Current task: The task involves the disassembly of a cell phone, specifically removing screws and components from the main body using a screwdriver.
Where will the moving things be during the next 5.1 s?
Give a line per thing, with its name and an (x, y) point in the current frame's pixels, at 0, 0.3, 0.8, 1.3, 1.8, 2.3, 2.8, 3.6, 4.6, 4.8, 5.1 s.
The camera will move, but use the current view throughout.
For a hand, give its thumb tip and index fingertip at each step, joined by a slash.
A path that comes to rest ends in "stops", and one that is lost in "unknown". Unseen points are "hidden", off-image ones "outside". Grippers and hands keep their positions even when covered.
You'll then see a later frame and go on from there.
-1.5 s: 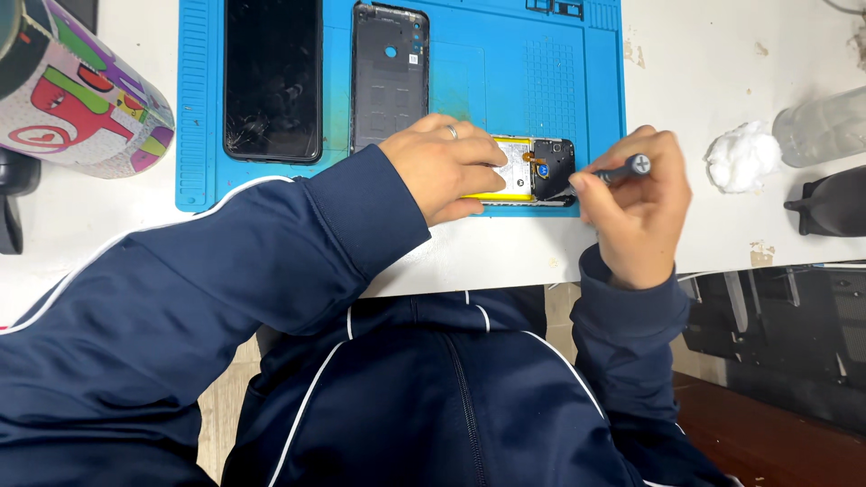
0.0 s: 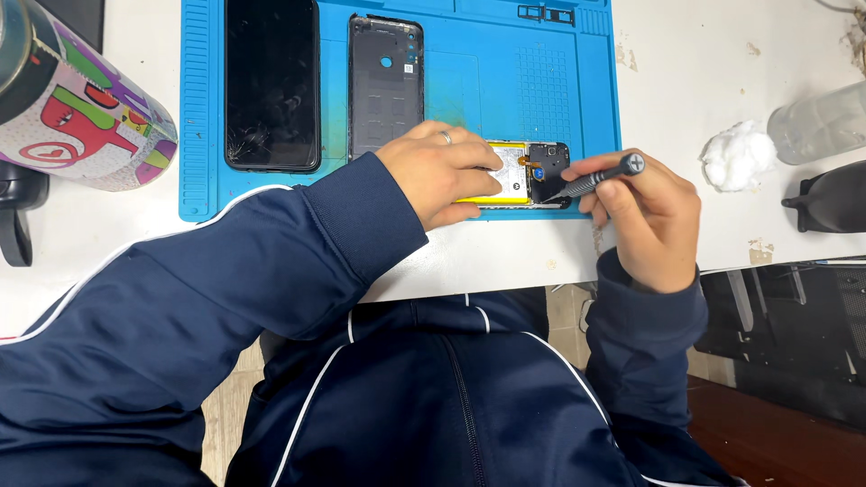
dark gray precision screwdriver: (597, 180) (592, 186) (610, 184) (607, 186) (604, 179) (608, 175) (599, 185) (607, 189) (708, 193) stops
left hand: (478, 209)/(488, 191) (478, 208)/(488, 192) (477, 208)/(489, 192) (477, 209)/(489, 190) (476, 210)/(488, 191) (476, 210)/(488, 191) (476, 209)/(489, 191) (476, 210)/(489, 193) (544, 63)/(542, 66) (542, 57)/(543, 64) (561, 51)/(556, 55)
right hand: (606, 179)/(580, 171) (567, 177)/(595, 181) (619, 179)/(583, 176) (582, 164)/(598, 180) (614, 181)/(583, 168) (581, 160)/(590, 162) (599, 183)/(582, 170) (587, 189)/(592, 178) (713, 183)/(701, 183) stops

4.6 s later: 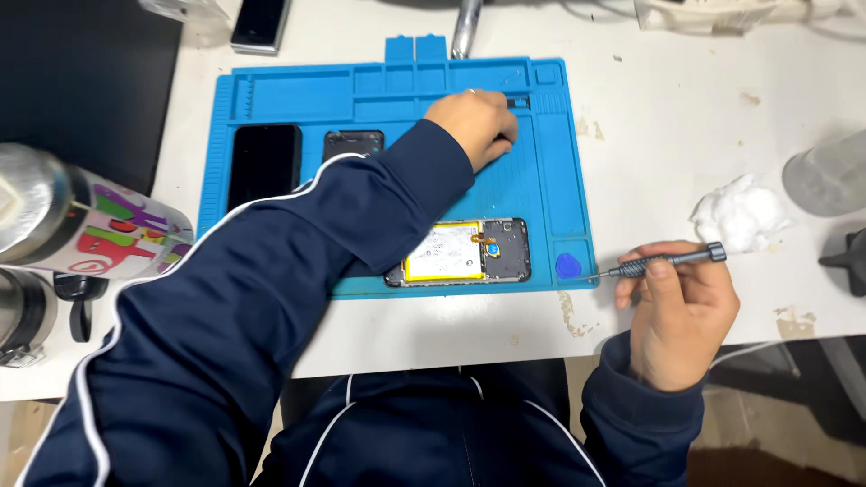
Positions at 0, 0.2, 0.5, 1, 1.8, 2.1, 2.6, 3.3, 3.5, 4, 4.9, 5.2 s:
dark gray precision screwdriver: (655, 264) (653, 264) (655, 263) (656, 265) (660, 263) (659, 263) (658, 264) (650, 261) (641, 259) (587, 253) (566, 251) (564, 258)
left hand: (506, 141)/(505, 144) (502, 137)/(502, 143) (513, 132)/(508, 136) (526, 260)/(526, 270) (523, 260)/(526, 274) (527, 260)/(529, 274) (536, 257)/(525, 275) (488, 266)/(486, 262) (440, 294)/(452, 272) (431, 277)/(441, 278) stops
right hand: (655, 254)/(650, 253) (657, 254)/(653, 251) (653, 254)/(649, 253) (655, 254)/(649, 251) (655, 255)/(646, 254) (653, 255)/(644, 254) (652, 253)/(645, 253) (648, 260)/(638, 248) (636, 261)/(628, 245) (576, 251)/(588, 247) (566, 249)/(564, 230) (543, 248)/(570, 251)

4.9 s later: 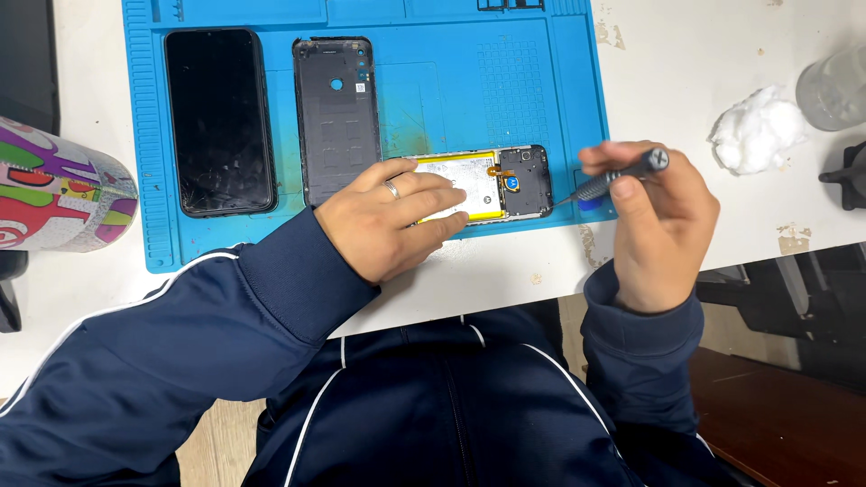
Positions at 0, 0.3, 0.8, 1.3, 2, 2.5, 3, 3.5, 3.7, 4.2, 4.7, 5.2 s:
left hand: (449, 220)/(460, 220) (448, 221)/(461, 219) (443, 225)/(458, 218) (437, 237)/(456, 219) stops
right hand: (621, 176)/(610, 154) (591, 176)/(621, 178) (614, 179)/(585, 141) (634, 168)/(595, 166) (591, 185)/(645, 186) (583, 178)/(641, 187) (582, 181)/(610, 180) (601, 191)/(598, 175) (581, 187)/(634, 183) (603, 180)/(603, 174) (588, 183)/(588, 178) (594, 166)/(609, 186)

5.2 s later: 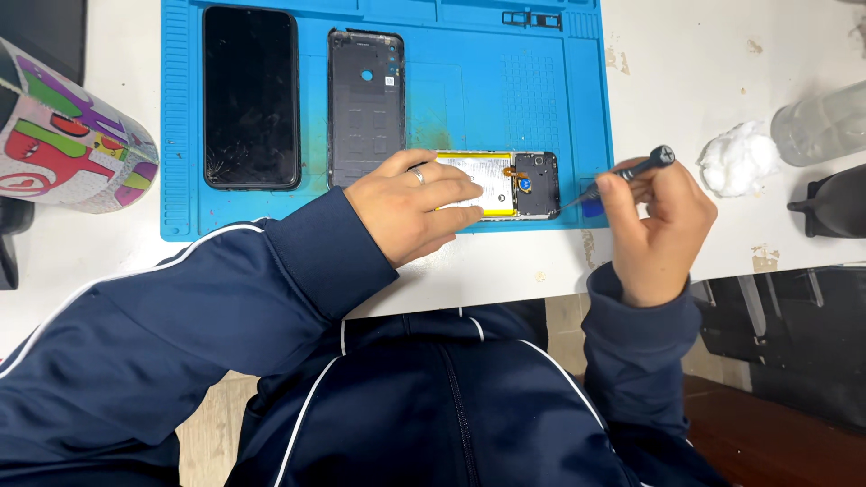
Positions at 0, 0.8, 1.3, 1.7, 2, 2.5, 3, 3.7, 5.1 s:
dark gray precision screwdriver: (621, 179) (620, 186) (665, 163) (635, 94) (613, 106) (610, 101) (615, 94) (615, 93) (678, 87)
left hand: (455, 225)/(475, 214) (455, 224)/(477, 211) (455, 227)/(477, 213) (455, 241)/(481, 219) (432, 147)/(440, 117) (482, 115)/(475, 104) outside/(554, 12) outside/(551, 3) (549, 178)/(557, 188)
right hand: (609, 173)/(621, 193) (595, 183)/(620, 185) (676, 166)/(661, 148) (636, 106)/(648, 104) (614, 120)/(624, 117) (607, 127)/(615, 121) (612, 128)/(615, 118) (613, 123)/(616, 113) (685, 81)/(696, 82)

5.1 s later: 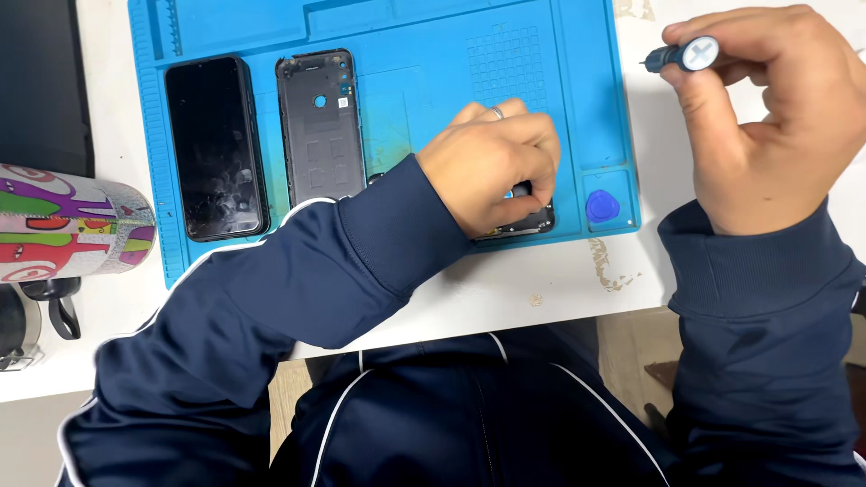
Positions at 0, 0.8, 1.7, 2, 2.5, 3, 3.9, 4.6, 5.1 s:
dark gray precision screwdriver: (673, 58) (684, 59) (705, 153) (638, 163) (628, 176) (596, 184) (560, 184) (572, 185) (551, 201)
left hand: (526, 191)/(529, 207) (553, 195)/(542, 209) (470, 257)/(489, 238) (479, 272)/(487, 233) (457, 257)/(485, 232) (457, 255)/(485, 231) stops
right hand: (683, 47)/(697, 47) (694, 46)/(703, 56) (672, 163)/(713, 127) (617, 166)/(633, 147) (616, 181)/(627, 156) (582, 189)/(592, 181) (548, 184)/(607, 168) (567, 171)/(624, 179) (541, 197)/(598, 197)

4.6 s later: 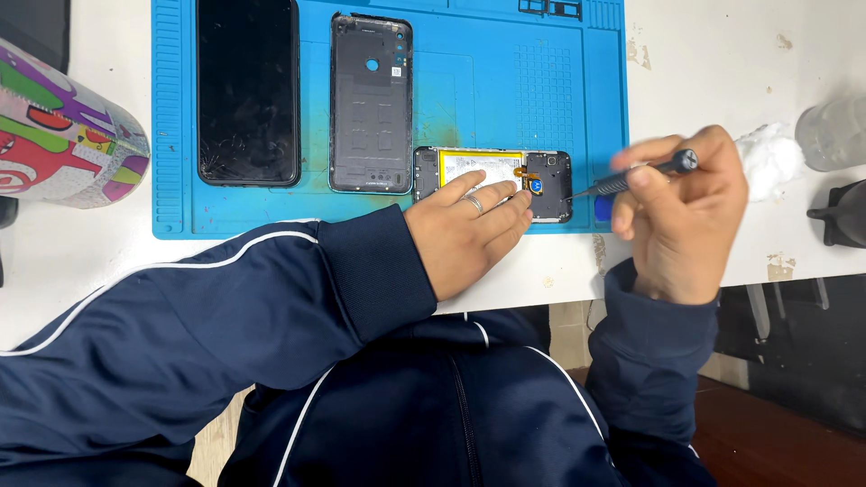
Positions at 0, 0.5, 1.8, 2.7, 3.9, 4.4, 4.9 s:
dark gray precision screwdriver: (636, 176) (619, 186) (631, 178) (621, 183) (632, 172) (634, 182) (644, 175)
left hand: (505, 232)/(530, 213) (507, 231)/(531, 215) (501, 246)/(525, 217) (501, 241)/(525, 216) (500, 245)/(525, 217) (496, 249)/(527, 216) (511, 236)/(534, 215)
right hand: (634, 164)/(683, 174) (608, 183)/(666, 185) (607, 175)/(645, 168) (627, 183)/(608, 171) (618, 159)/(632, 163) (617, 184)/(614, 173) (613, 169)/(633, 176)

